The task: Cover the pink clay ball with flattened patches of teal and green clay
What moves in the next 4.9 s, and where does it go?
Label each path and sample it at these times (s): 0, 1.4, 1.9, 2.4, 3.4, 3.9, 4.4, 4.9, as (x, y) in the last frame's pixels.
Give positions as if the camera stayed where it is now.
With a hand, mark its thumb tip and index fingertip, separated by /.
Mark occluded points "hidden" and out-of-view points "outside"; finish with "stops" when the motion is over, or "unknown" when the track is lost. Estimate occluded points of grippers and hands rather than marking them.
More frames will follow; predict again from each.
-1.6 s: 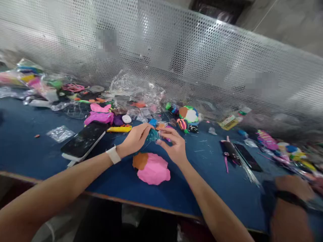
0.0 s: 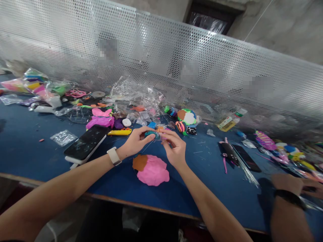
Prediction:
teal clay piece: (151, 134) (150, 134) (150, 134) (149, 131) (151, 136) (150, 140) (150, 142) (190, 123)
small clear bag of teal clay: (152, 135) (151, 134) (152, 135) (153, 134) (154, 137) (152, 141) (150, 141) (139, 125)
left hand: (155, 135)/(157, 133) (151, 141)/(151, 127) (157, 130)/(153, 130) (156, 131)/(154, 130) (150, 127)/(153, 132) (149, 128)/(153, 134) (151, 130)/(154, 136) (136, 113)/(139, 120)
right hand: (163, 138)/(158, 135) (151, 146)/(151, 132) (153, 145)/(152, 132) (154, 146)/(154, 131) (149, 149)/(149, 132) (146, 151)/(146, 140) (145, 151)/(152, 151) (187, 123)/(188, 125)

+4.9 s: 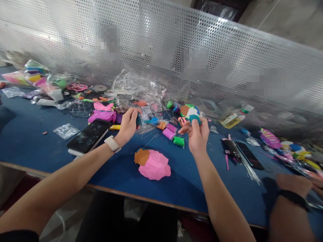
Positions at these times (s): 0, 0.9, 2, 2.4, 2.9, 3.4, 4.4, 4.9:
teal clay piece: (194, 119) (173, 137) (181, 135) (172, 141) (173, 140) (169, 140) (163, 133) (162, 138)
small clear bag of teal clay: (141, 120) (148, 129) (150, 127) (149, 126) (145, 125) (143, 121) hidden hidden
left hand: (138, 108)/(141, 115) (149, 118)/(149, 122) (147, 126)/(153, 124) (149, 128)/(151, 124) (147, 129)/(149, 123) (144, 132)/(149, 120) (157, 139)/(167, 129) (159, 139)/(164, 135)
right hand: (191, 119)/(192, 121) (161, 130)/(162, 133) (174, 124)/(172, 127) (168, 129)/(165, 134) (176, 125)/(172, 143) (165, 127)/(170, 126) (158, 139)/(159, 125) (155, 138)/(155, 140)

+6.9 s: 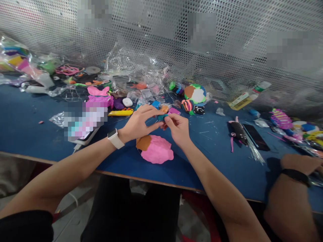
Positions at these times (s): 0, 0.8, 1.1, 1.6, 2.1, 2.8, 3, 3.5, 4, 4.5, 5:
left hand: (161, 121)/(164, 116) (161, 120)/(158, 116) (162, 119)/(156, 124) (160, 116)/(158, 119) (158, 118)/(162, 115) (159, 117)/(159, 115) (162, 121)/(160, 123) (161, 117)/(156, 123) (161, 118)/(158, 121) (159, 117)/(154, 125) (161, 122)/(157, 125)
right hand: (164, 117)/(161, 121) (157, 127)/(156, 113) (157, 124)/(157, 116) (164, 118)/(158, 112) (160, 118)/(158, 114) (165, 114)/(161, 117) (165, 115)/(161, 116) (158, 123)/(159, 116) (156, 123)/(160, 116) (162, 117)/(161, 115) (162, 119)/(159, 118)

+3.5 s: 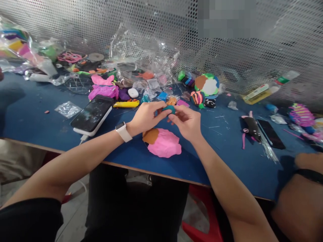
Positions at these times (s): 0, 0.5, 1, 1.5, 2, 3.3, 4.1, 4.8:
left hand: (170, 109)/(163, 115) (169, 110)/(166, 113) (168, 109)/(162, 117) (169, 114)/(164, 118) (167, 111)/(169, 110) (168, 111)/(165, 113) (170, 115)/(168, 113) (170, 110)/(159, 116)
right hand: (167, 115)/(167, 108) (164, 115)/(168, 108) (172, 109)/(170, 106) (171, 111)/(167, 110) (172, 111)/(170, 109) (171, 111)/(168, 104) (172, 109)/(170, 110) (173, 108)/(172, 105)

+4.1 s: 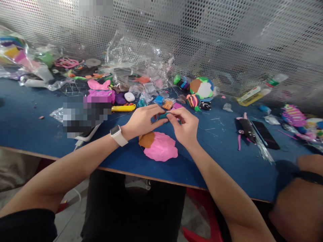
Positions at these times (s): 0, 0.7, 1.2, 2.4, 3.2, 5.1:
pink clay ball with patches: (159, 146) (159, 146) (159, 146) (162, 147) (161, 149) (163, 121)
teal clay piece: (165, 115) (166, 112) (167, 111) (178, 109) (182, 113) (190, 102)
left hand: (165, 119)/(164, 117) (166, 113)/(155, 120) (165, 115)/(154, 120) (157, 156)/(170, 132) (152, 167)/(175, 138) (162, 97)/(161, 115)
right hand: (167, 113)/(165, 114) (168, 112)/(167, 109) (166, 113)/(166, 113) (177, 105)/(176, 104) (193, 96)/(179, 107) (186, 100)/(189, 98)

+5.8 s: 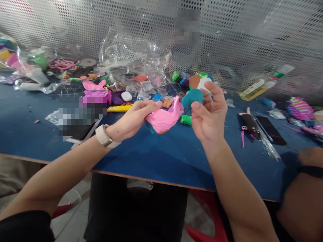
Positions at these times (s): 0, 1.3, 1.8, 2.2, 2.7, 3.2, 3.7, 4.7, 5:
pink clay ball with patches: (164, 118) (166, 125) (166, 124) (166, 122) (162, 122) stops
teal clay piece: (192, 99) (181, 113) (179, 118) (175, 117) (166, 125) (163, 121) (160, 130) (157, 126) (160, 127)
left hand: (166, 101)/(154, 115) (179, 120)/(165, 125) (178, 121)/(168, 127) (176, 119)/(165, 124) (174, 114)/(155, 127) (168, 105)/(156, 117) (172, 124)/(164, 125) (173, 122)/(166, 124) (174, 116)/(167, 124)
right hand: (189, 101)/(202, 82) (178, 113)/(185, 95) (175, 116)/(171, 109) (181, 108)/(175, 100) (172, 121)/(172, 125) (172, 115)/(172, 114) (166, 119)/(167, 115) (166, 121)/(169, 119) (165, 122)/(169, 116)

